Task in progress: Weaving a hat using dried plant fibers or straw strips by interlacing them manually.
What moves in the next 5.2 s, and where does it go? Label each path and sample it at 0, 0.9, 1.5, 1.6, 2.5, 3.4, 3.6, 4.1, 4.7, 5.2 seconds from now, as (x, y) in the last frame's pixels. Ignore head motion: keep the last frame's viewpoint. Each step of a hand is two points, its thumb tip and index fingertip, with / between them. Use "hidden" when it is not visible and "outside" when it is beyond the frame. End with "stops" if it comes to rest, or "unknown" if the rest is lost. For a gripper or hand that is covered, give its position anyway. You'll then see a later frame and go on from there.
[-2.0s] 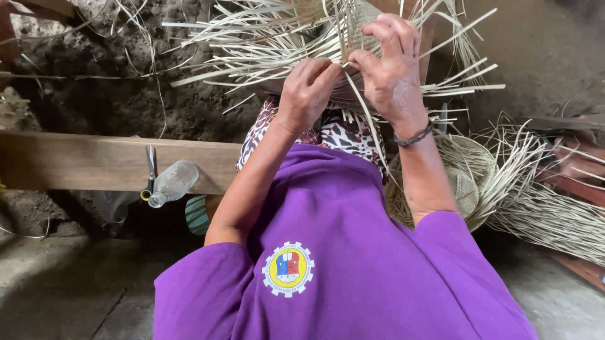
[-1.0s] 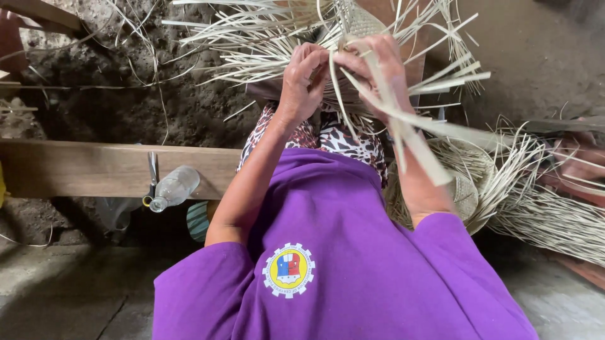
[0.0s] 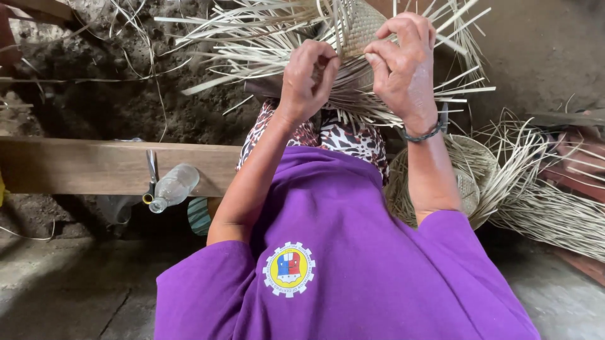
left hand: (332, 62)/(335, 58) (339, 55)/(340, 52) (332, 45)/(338, 42) (331, 38)/(342, 42) (336, 41)/(337, 43) (345, 41)/(339, 33) (340, 31)/(342, 32) (339, 31)/(341, 32) (342, 23)/(342, 26) (342, 26)/(345, 24)
right hand: (364, 48)/(370, 51) (349, 41)/(353, 45) (365, 40)/(359, 34) (362, 37)/(353, 32) (367, 28)/(365, 31) (357, 16)/(356, 21) (364, 22)/(364, 27) (362, 28)/(353, 24) (365, 13)/(361, 18) (372, 14)/(363, 4)

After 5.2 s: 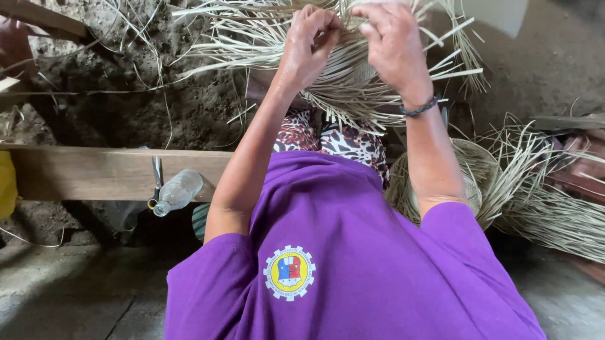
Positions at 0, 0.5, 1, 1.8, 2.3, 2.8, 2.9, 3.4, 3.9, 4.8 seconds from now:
left hand: (335, 34)/(338, 32) (343, 30)/(338, 30) (333, 27)/(333, 26) (334, 21)/(334, 27) (344, 16)/(341, 24) (338, 21)/(337, 26) (334, 25)/(333, 32) (339, 19)/(339, 21) (338, 19)/(342, 11) (333, 16)/(335, 28)
right hand: (363, 22)/(354, 13) (354, 17)/(345, 17) (374, 19)/(363, 14) (365, 15)/(361, 24) (359, 10)/(343, 17) (351, 10)/(348, 10) (355, 9)/(354, 12) (365, 12)/(364, 18) (357, 11)/(357, 0) (349, 6)/(348, 8)

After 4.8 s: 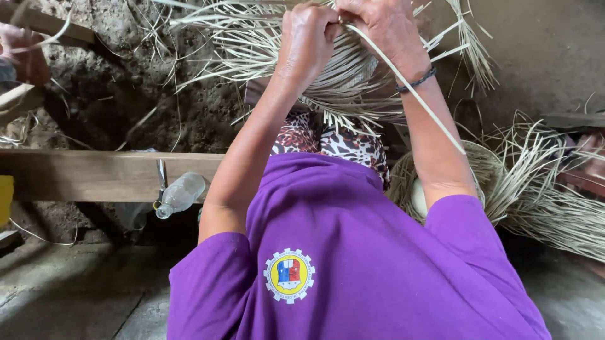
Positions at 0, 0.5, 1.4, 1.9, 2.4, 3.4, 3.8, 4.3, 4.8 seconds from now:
partly woven straw hat with loose strips: (342, 53) (345, 50) (336, 45) (340, 46) (329, 46) (340, 52) (330, 52) (324, 55) (324, 57)
left hand: (326, 24)/(328, 36) (326, 26)/(331, 33) (337, 14)/(334, 22) (331, 17)/(335, 23) (330, 14)/(319, 2) (327, 76)/(320, 18) (320, 78)/(312, 54) (316, 82)/(319, 74) (321, 78)/(323, 48)
right hand: (341, 14)/(341, 16) (350, 6)/(340, 3) (345, 6)/(340, 12) (351, 11)/(350, 13) (394, 32)/(392, 43) (346, 99)/(369, 60) (408, 87)/(403, 87) (334, 70)/(325, 55) (327, 73)/(319, 65)

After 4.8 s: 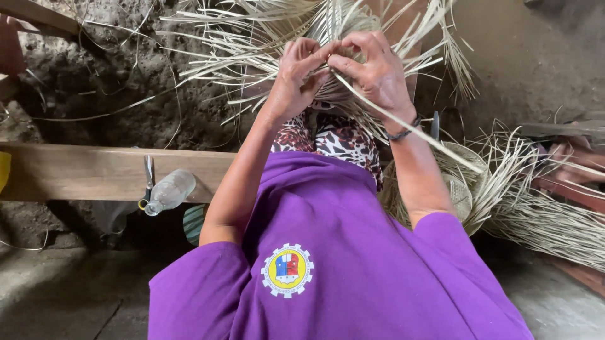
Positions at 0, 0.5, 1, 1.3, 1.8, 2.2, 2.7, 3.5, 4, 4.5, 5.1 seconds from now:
partly woven straw hat with loose strips: (333, 49) (331, 50) (331, 47) (333, 49) (334, 49) (331, 47) (331, 45) (328, 42) (331, 37) (331, 43) (337, 40)
left hand: (326, 72)/(332, 40) (331, 70)/(324, 55) (331, 69)/(329, 66) (325, 65)/(326, 60) (328, 64)/(332, 59) (332, 63)/(329, 55) (330, 54)/(327, 55) (326, 57)/(327, 52) (329, 59)/(336, 34) (332, 54)/(332, 54) (333, 57)/(331, 42)
right hand: (336, 64)/(329, 56) (342, 58)/(334, 60) (340, 56)/(345, 64) (353, 60)/(357, 65) (340, 62)/(335, 61) (342, 44)/(344, 45) (351, 50)/(355, 55) (335, 46)/(336, 38) (335, 19)/(354, 23) (334, 53)/(327, 40) (340, 42)/(352, 38)

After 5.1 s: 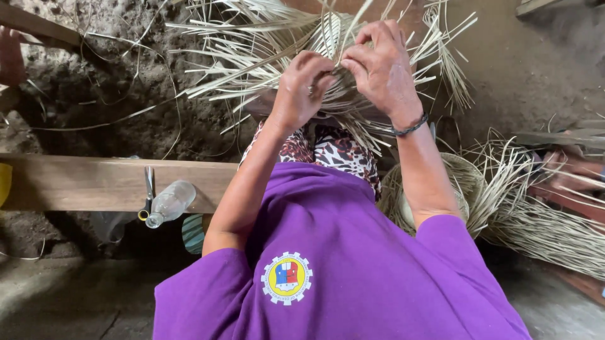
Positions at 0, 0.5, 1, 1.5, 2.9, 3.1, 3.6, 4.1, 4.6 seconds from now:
left hand: (331, 74)/(329, 60) (325, 67)/(330, 62) (329, 63)/(326, 53) (333, 61)/(328, 50) (332, 68)/(330, 60) (334, 62)/(335, 59) (327, 58)/(325, 53) (332, 55)/(330, 45) (332, 52)/(332, 56)
right hand: (338, 60)/(349, 56) (362, 50)/(371, 59) (347, 59)/(343, 54) (332, 48)/(336, 46) (339, 50)/(345, 47) (345, 52)/(352, 54) (352, 48)/(356, 51) (349, 49)/(341, 23) (345, 44)/(329, 41)

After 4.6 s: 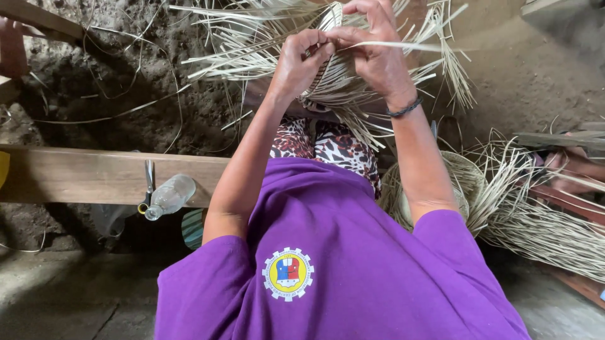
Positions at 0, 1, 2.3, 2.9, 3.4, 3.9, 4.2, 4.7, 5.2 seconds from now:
partly woven straw hat with loose strips: (333, 53) (337, 47) (327, 37) (332, 32) (331, 30) (330, 31) (328, 29) (330, 32) (333, 30)
left hand: (334, 45)/(334, 49) (332, 39)/(331, 37) unknown
right hand: (347, 37)/(330, 33) (354, 34)/(351, 28) (346, 28)/(343, 26) (347, 24)/(352, 23) (351, 20)/(356, 17) (347, 22)/(350, 15) (351, 18)/(354, 15) (344, 23)/(345, 28) (342, 24)/(345, 28)

